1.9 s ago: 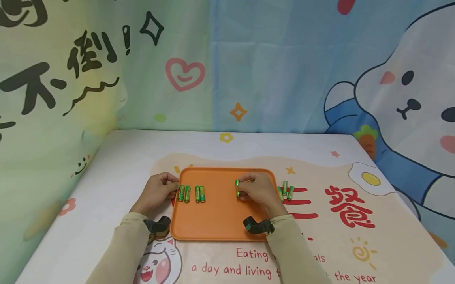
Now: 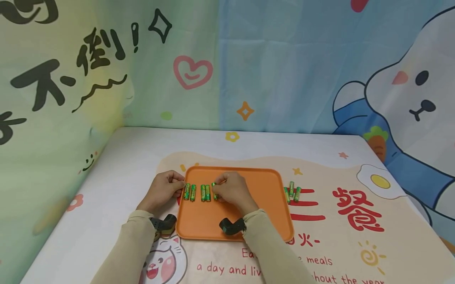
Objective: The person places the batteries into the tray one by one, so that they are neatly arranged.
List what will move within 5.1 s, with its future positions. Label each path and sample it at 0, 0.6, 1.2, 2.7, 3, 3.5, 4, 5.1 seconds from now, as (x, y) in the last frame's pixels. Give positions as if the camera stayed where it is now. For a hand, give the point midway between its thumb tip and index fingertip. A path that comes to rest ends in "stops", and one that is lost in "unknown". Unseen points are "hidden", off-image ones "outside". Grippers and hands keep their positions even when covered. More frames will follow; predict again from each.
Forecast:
green AA battery: (297, 194) (297, 194) (297, 194) (297, 194) (297, 194) (297, 196) (299, 197) (278, 191)
right hand: (219, 185) (217, 186) (217, 185) (288, 178) (300, 187) (301, 191) (301, 194) (282, 186)

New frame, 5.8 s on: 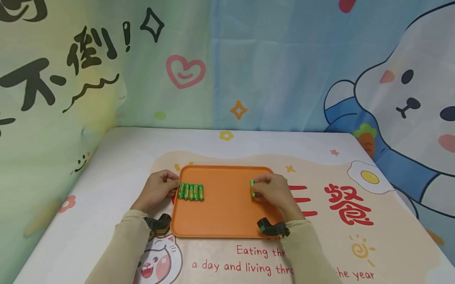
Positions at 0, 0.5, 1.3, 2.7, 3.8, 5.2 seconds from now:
green AA battery: (252, 189) (239, 190) (221, 191) (206, 191) stops
right hand: (257, 184) (245, 186) (227, 186) (212, 186) (212, 188) (289, 180)

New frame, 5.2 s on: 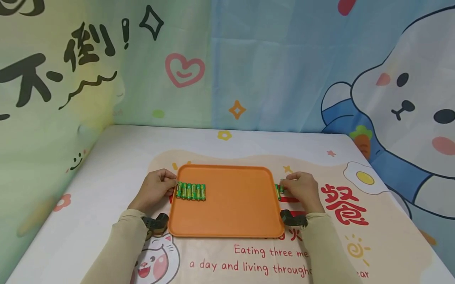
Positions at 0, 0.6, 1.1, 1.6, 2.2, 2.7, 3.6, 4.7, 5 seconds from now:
green AA battery: (282, 187) (281, 188) (277, 184) (267, 183) (253, 184) (239, 184) (218, 187) (206, 190) (206, 190)
right hand: (287, 180) (285, 184) (279, 178) (270, 178) (257, 179) (244, 180) (223, 183) (213, 188) (213, 188)

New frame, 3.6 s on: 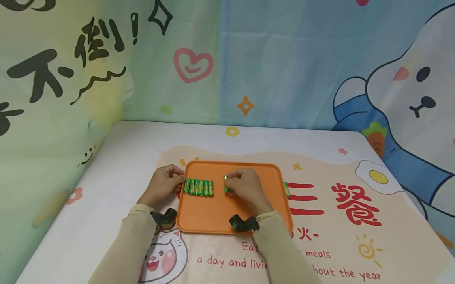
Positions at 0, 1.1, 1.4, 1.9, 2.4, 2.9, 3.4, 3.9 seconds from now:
green AA battery: (227, 185) (215, 187) (215, 188) (219, 188) stops
right hand: (231, 180) (221, 185) (221, 185) (237, 175) (286, 176) (290, 186) (292, 184) (284, 177)

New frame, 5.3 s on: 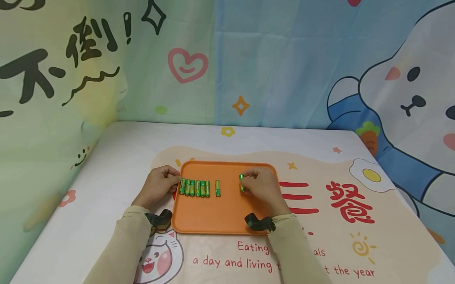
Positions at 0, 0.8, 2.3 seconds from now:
green AA battery: (242, 183) (227, 186) (216, 188)
right hand: (247, 178) (232, 181) (221, 185)

